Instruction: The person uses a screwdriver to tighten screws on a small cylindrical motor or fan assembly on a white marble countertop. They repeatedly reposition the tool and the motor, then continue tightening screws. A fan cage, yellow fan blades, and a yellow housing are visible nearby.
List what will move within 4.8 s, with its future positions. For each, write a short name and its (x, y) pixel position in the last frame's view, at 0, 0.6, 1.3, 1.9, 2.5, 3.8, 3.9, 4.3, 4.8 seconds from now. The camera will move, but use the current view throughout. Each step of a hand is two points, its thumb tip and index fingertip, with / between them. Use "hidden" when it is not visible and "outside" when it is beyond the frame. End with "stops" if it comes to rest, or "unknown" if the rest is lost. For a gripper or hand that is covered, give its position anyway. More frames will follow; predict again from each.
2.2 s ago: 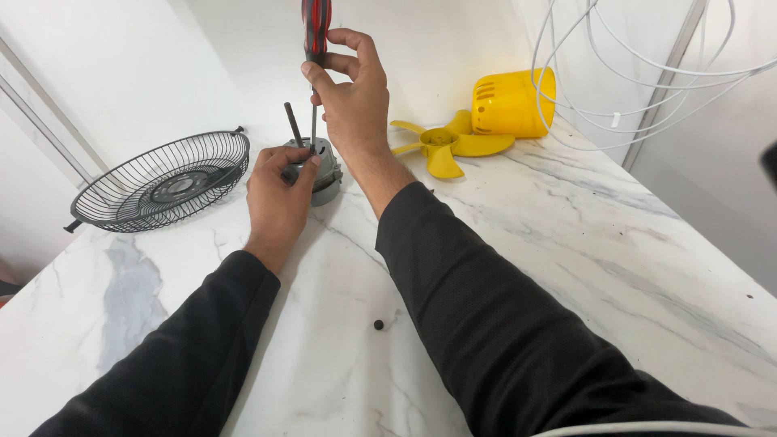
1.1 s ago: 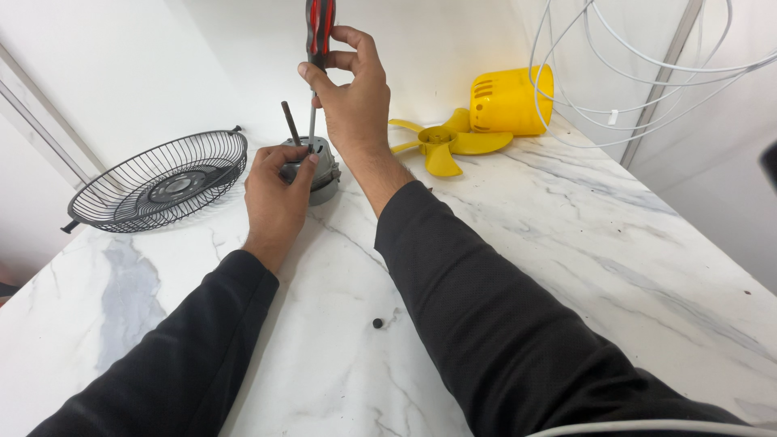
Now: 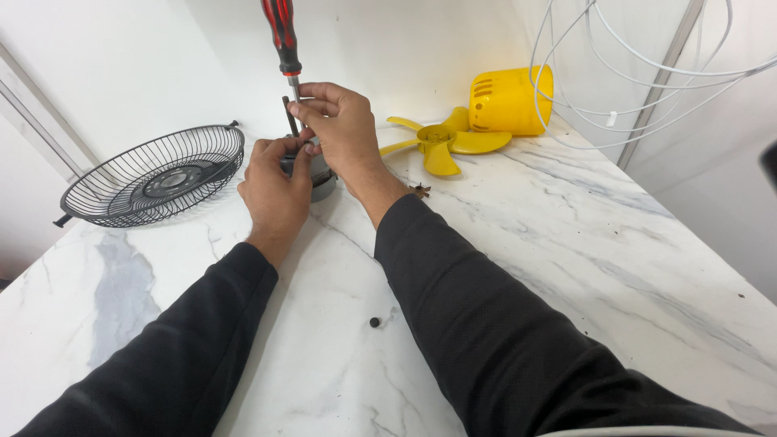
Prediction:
right hand: (291, 109)/(293, 95) (292, 119)/(297, 107) (294, 114)/(294, 106) (291, 118)/(295, 113) (290, 123)/(295, 116) (290, 127)/(295, 123) (288, 127)/(297, 123) (291, 128)/(294, 117) (291, 130)/(296, 123)

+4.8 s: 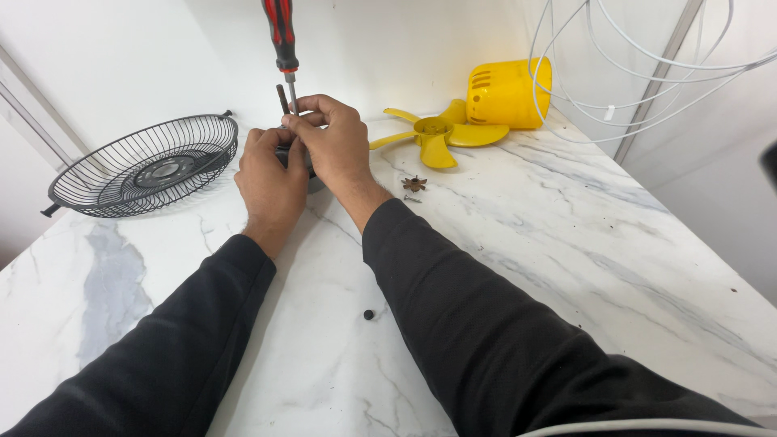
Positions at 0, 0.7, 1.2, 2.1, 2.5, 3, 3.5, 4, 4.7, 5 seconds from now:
red and black screwdriver: (287, 59) (299, 63) (289, 65) (313, 57) (334, 60) (366, 85) (369, 112) (375, 124) (373, 134) (373, 137)
gray cylindrical fan motor: (306, 165) (300, 164) (302, 166) (299, 154) (292, 151) stops
left hand: (301, 140)/(298, 146) (314, 150)/(292, 147) (305, 145)/(294, 152) (333, 172)/(266, 134) (325, 175)/(263, 134) (316, 184)/(264, 120) (303, 190)/(267, 121) (298, 190)/(279, 129) (314, 171)/(275, 132) (317, 171)/(276, 130)
right hand: (287, 121)/(292, 114) (288, 110)/(296, 99) (283, 113)/(294, 101) (296, 57)/(303, 54) (311, 64)/(323, 63) (345, 84)/(357, 90) (352, 113)/(437, 84) (391, 97)/(413, 101) (401, 110)/(425, 93) (409, 126)/(429, 101)

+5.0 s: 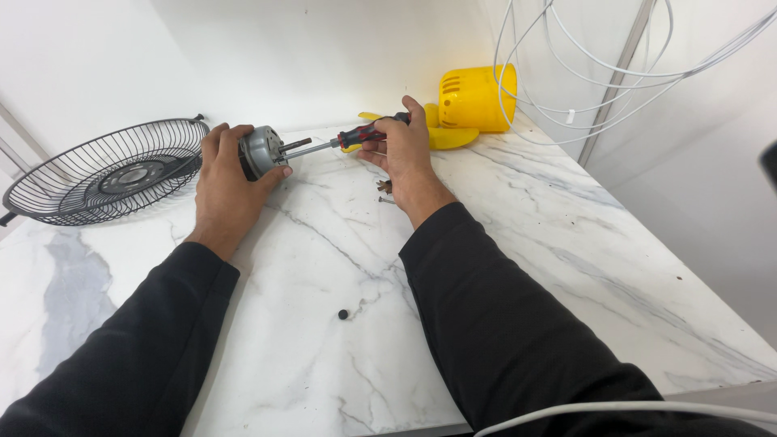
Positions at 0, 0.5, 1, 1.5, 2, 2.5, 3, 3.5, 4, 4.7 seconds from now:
left hand: (289, 173)/(246, 131) (282, 172)/(241, 131) (282, 173)/(242, 129) (280, 172)/(241, 132) (272, 173)/(238, 131) (268, 165)/(240, 133) (232, 161)/(243, 134) (243, 163)/(242, 132) (255, 172)/(242, 131) (258, 175)/(242, 132)
right hand: (381, 127)/(401, 103) (369, 110)/(386, 118) (363, 127)/(388, 119) (358, 129)/(389, 112) (361, 131)/(390, 110) (362, 129)/(393, 109) (362, 123)/(393, 111) (360, 123)/(383, 117) (364, 121)/(391, 114) (362, 129)/(387, 106)

